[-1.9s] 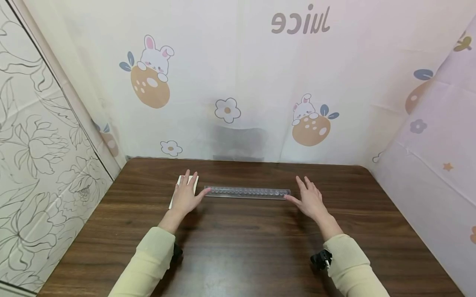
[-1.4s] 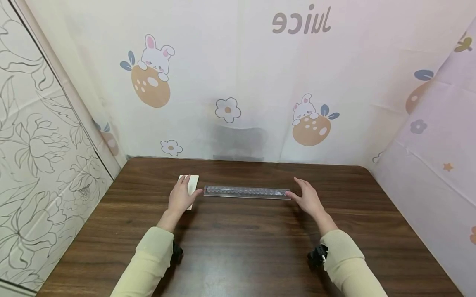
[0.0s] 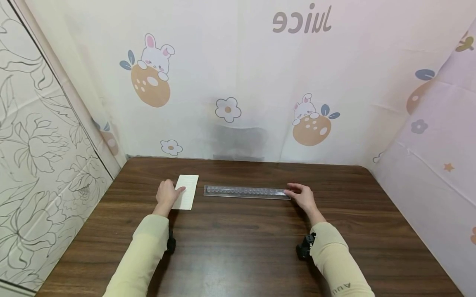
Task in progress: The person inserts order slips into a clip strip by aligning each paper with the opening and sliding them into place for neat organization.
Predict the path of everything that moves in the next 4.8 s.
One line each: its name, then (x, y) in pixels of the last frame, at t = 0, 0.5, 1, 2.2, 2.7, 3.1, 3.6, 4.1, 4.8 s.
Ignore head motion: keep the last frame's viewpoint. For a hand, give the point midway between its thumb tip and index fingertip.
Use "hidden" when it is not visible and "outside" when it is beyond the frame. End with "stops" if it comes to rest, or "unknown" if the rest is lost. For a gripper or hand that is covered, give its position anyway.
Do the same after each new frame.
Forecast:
white paper order slip: (184, 191) (185, 192) (185, 192) (186, 192) (185, 192) (187, 191) (189, 197) (192, 202) (194, 206)
left hand: (184, 188) (185, 190) (187, 191) (186, 192) (184, 189) (188, 189) (191, 187) (195, 191) (196, 195)

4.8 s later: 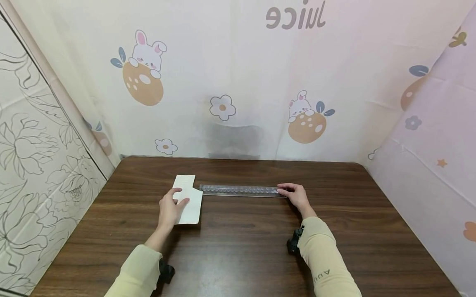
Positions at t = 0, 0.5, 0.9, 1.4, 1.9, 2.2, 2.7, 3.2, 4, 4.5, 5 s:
white paper order slip: (189, 205) (191, 206) (193, 205) (196, 205) (199, 203) (201, 203) (203, 203) (206, 203) (209, 203) (211, 202) (214, 202)
left hand: (191, 195) (192, 197) (195, 197) (198, 198) (200, 197) (201, 197) (204, 197) (207, 197) (210, 196) (212, 196) (215, 195)

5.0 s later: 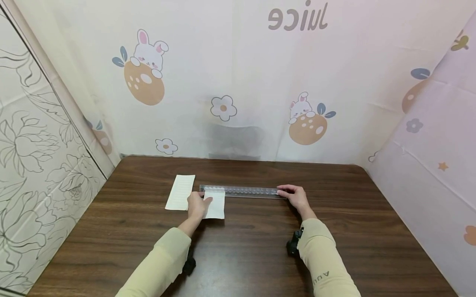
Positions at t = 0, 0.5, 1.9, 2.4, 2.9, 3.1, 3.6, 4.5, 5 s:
white paper order slip: (213, 203) (215, 203) (222, 203) (225, 204) (228, 204) (230, 204) (234, 204) (237, 205) (239, 204)
left hand: (215, 196) (216, 196) (223, 196) (226, 196) (229, 196) (230, 196) (234, 196) (238, 196) (240, 196)

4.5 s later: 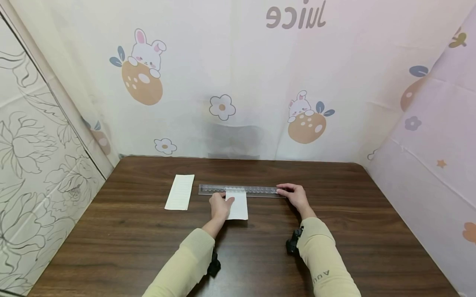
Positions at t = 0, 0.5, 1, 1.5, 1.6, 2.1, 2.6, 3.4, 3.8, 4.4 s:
white paper order slip: (237, 204) (239, 204) (241, 204) (243, 204) (244, 204) (247, 204) (250, 204) (254, 205) (256, 205) (260, 205)
left hand: (237, 195) (239, 196) (242, 196) (244, 196) (244, 196) (248, 196) (250, 196) (253, 197) (256, 197) (259, 197)

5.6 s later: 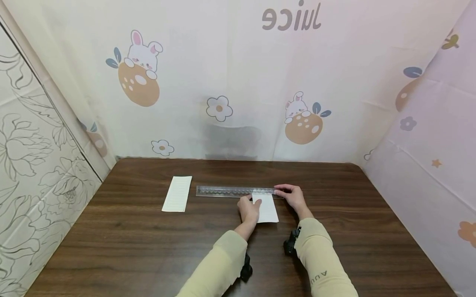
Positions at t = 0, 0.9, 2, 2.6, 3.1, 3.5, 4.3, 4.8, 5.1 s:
white paper order slip: (265, 206) (270, 207) (274, 207) stops
left hand: (263, 198) (269, 198) (272, 198) (273, 198) (274, 198) (274, 198) (271, 200) (257, 201) (245, 199)

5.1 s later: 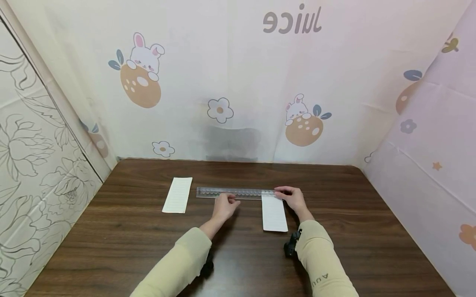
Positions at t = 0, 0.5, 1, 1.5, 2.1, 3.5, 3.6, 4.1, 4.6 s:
left hand: (245, 201) (223, 197) (201, 193) (187, 192) (182, 195) (179, 193) (178, 193) (177, 192) (175, 191)

